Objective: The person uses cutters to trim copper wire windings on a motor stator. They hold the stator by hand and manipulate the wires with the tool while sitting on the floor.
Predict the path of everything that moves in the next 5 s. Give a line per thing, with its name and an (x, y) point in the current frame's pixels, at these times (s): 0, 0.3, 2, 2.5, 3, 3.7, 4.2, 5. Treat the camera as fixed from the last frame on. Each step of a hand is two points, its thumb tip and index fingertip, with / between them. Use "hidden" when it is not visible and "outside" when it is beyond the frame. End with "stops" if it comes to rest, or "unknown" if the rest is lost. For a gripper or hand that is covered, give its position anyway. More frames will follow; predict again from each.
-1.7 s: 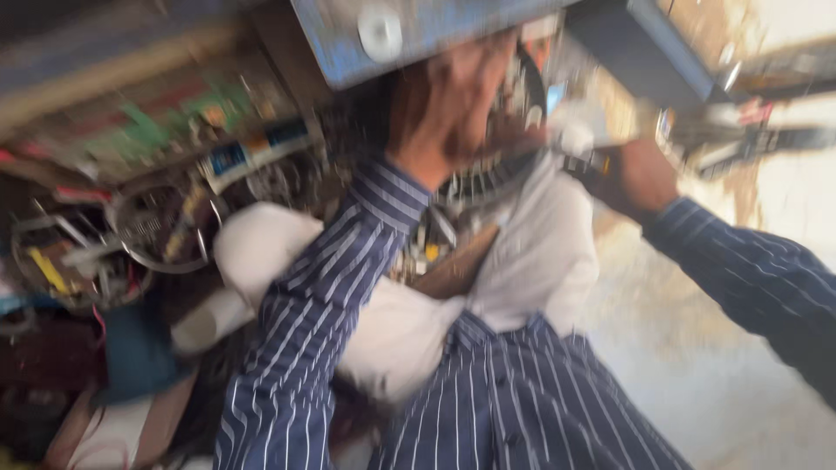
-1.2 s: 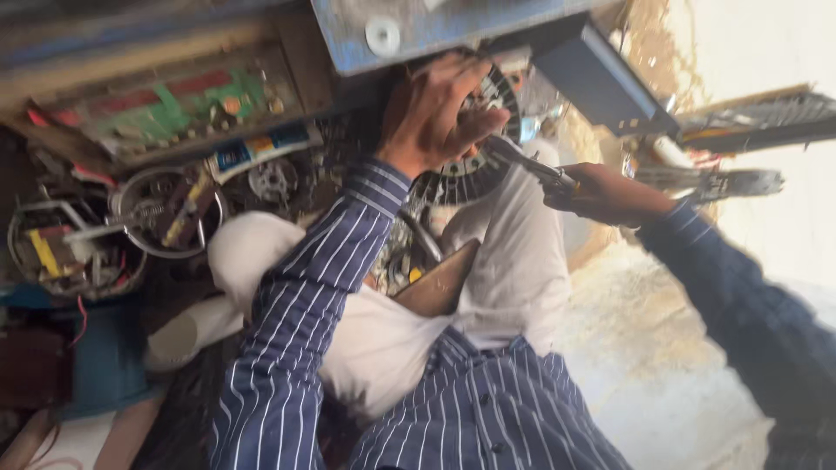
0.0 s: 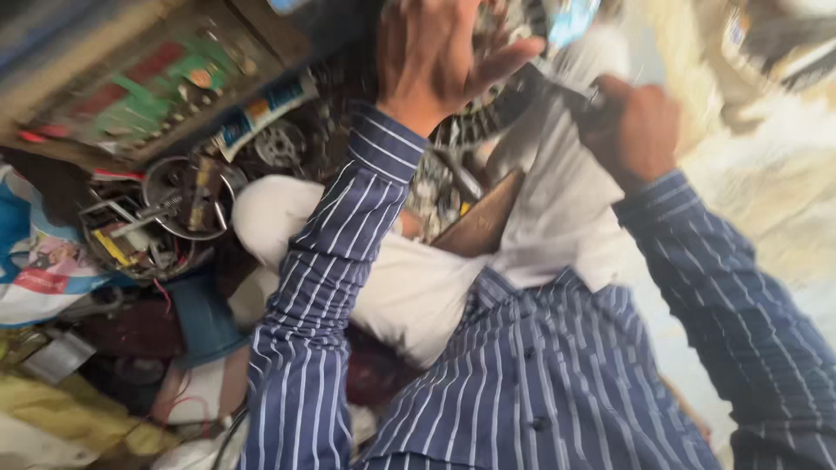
yellow-handled metal cutters: (572, 91) (565, 98) (591, 97) (587, 70) (561, 88) (582, 96) (586, 102) (594, 95)
left hand: (526, 52)/outside (480, 29)/outside (525, 55)/outside unknown
right hand: (580, 106)/(602, 103) (589, 137)/(613, 100) (586, 127)/(607, 108) (586, 84)/(610, 89) (571, 121)/(581, 120) (617, 134)/(629, 101) (614, 136)/(651, 123) (617, 134)/(610, 134)

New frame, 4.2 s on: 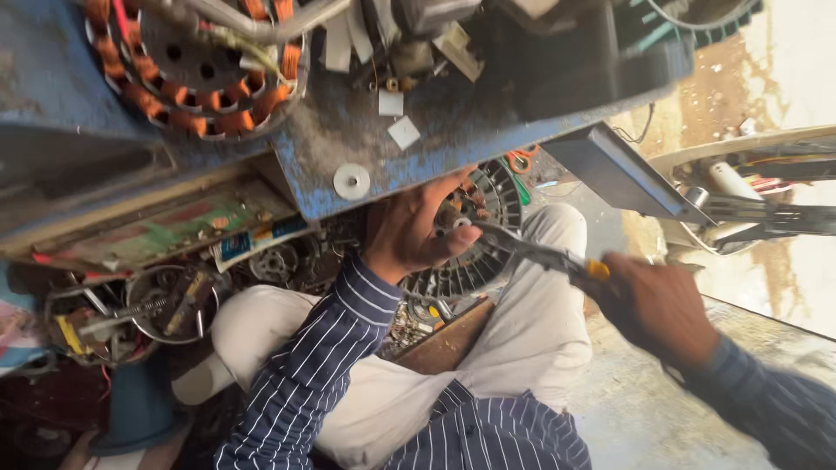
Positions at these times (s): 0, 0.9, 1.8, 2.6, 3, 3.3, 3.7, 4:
yellow-handled metal cutters: (555, 260) (563, 256) (545, 240) (539, 233) (525, 224) (551, 258) (501, 279) (490, 269)
left hand: (474, 239)/(472, 169) (485, 248)/(485, 162) (513, 258)/(473, 191) (479, 249)/(467, 161) (493, 243)/(476, 178) (479, 259)/(468, 167) (436, 335)/(428, 297) (408, 392)/(428, 387)
right hand: (577, 296)/(609, 290) (580, 298)/(574, 290) (542, 254)/(575, 270) (553, 270)/(557, 255) (528, 253)/(542, 240) (525, 273)/(532, 273) (480, 287)/(485, 287) (476, 267)/(480, 274)

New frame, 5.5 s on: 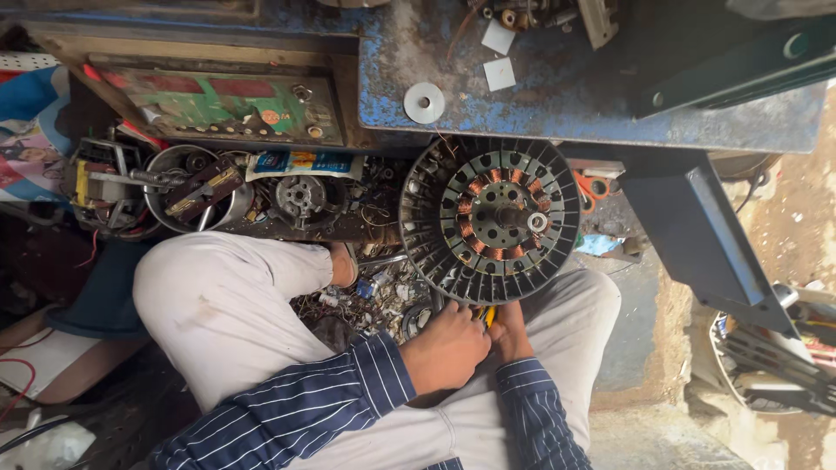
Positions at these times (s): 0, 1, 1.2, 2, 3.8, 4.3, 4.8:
left hand: (466, 357)/(466, 349) (394, 341)/(526, 361) (373, 333)/(511, 335) outside/(472, 358) (283, 449)/(271, 310) (53, 443)/(36, 408) (204, 275)/(217, 243)
right hand: (499, 273)/(481, 274) (490, 262)/(475, 262) (496, 267)/(480, 263) (514, 292)/(501, 291) (629, 238)/(627, 248) (539, 245)/(535, 254) (498, 239)/(496, 254)

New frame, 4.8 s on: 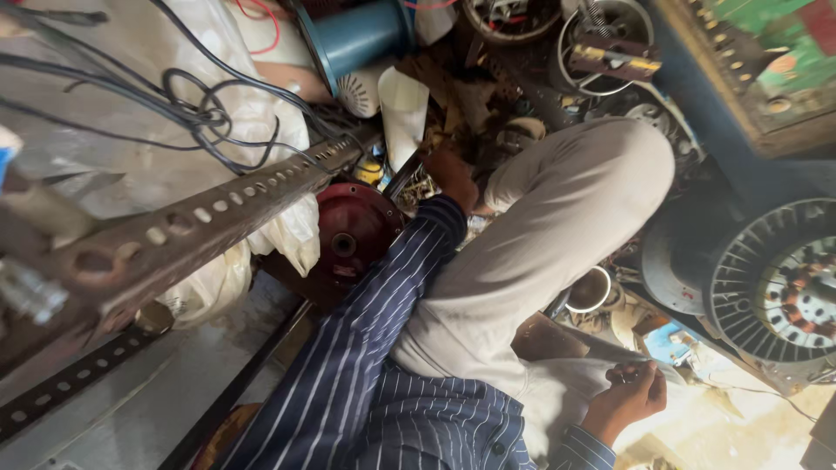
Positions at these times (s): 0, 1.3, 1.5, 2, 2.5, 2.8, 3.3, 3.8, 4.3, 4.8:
dirty grey rag: hidden hidden hidden (632, 385) outside outside (595, 429) (618, 427) (607, 425) (612, 449)
left hand: (424, 126)/(454, 114) (436, 227)/(467, 214) (453, 310)/(471, 281) outside/(609, 459) outside/(666, 456) outside outside (687, 464)/(677, 459) (571, 446)/(647, 437) outside
right hand: (653, 365)/(637, 370) (642, 371)/(660, 363) (654, 353)/(680, 352) (652, 395)/(647, 398) outside outside (583, 415)/(583, 408) (621, 438)/(625, 426) (614, 428)/(616, 412) (594, 435)/(610, 421)

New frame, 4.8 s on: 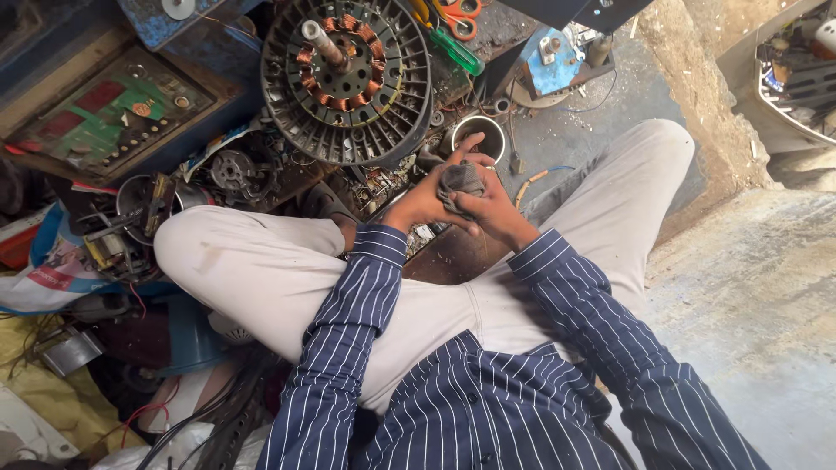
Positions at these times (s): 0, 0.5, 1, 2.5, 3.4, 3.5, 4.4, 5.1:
dirty grey rag: (460, 187) (454, 182) (466, 174) (450, 165) (467, 152) (471, 153) (476, 153) (481, 153)
left hand: (476, 242)/(479, 133) (464, 234)/(467, 123) (426, 197)/(475, 133) (442, 162)/(457, 156) (426, 151)/(466, 144) (421, 148)/(465, 139) (435, 152)/(466, 146) (437, 151)/(462, 138)
right hand: (457, 198)/(452, 178) (448, 192)/(446, 169) (465, 177)/(462, 161) (448, 178)/(447, 162) (454, 165)/(460, 151) (455, 170)/(459, 160) (462, 162)/(464, 150) (471, 151)/(469, 149)

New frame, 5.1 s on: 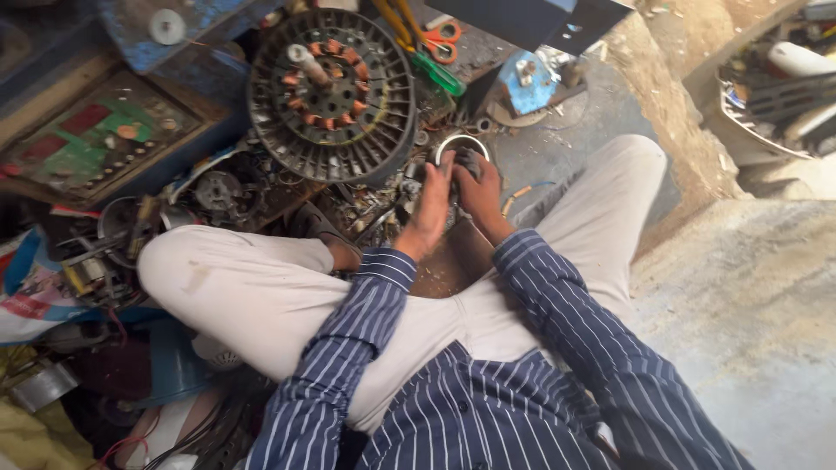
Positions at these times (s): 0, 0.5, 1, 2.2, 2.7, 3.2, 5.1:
dirty grey rag: (468, 166) (461, 201) (457, 182) (446, 199) (448, 186) (464, 183) hidden
left hand: (425, 164)/(449, 151) (459, 223)/(460, 142) (475, 232)/(443, 142) (452, 216)/(452, 138) (450, 195)/(436, 125) (440, 181)/(459, 146) (364, 212)/(391, 190)
right hand: (458, 163)/(456, 162) (453, 188)/(447, 184) (457, 175)/(450, 173) (442, 210)/(436, 187) (454, 176)/(450, 171) (441, 188)/(441, 178) (802, 129)/(791, 114)

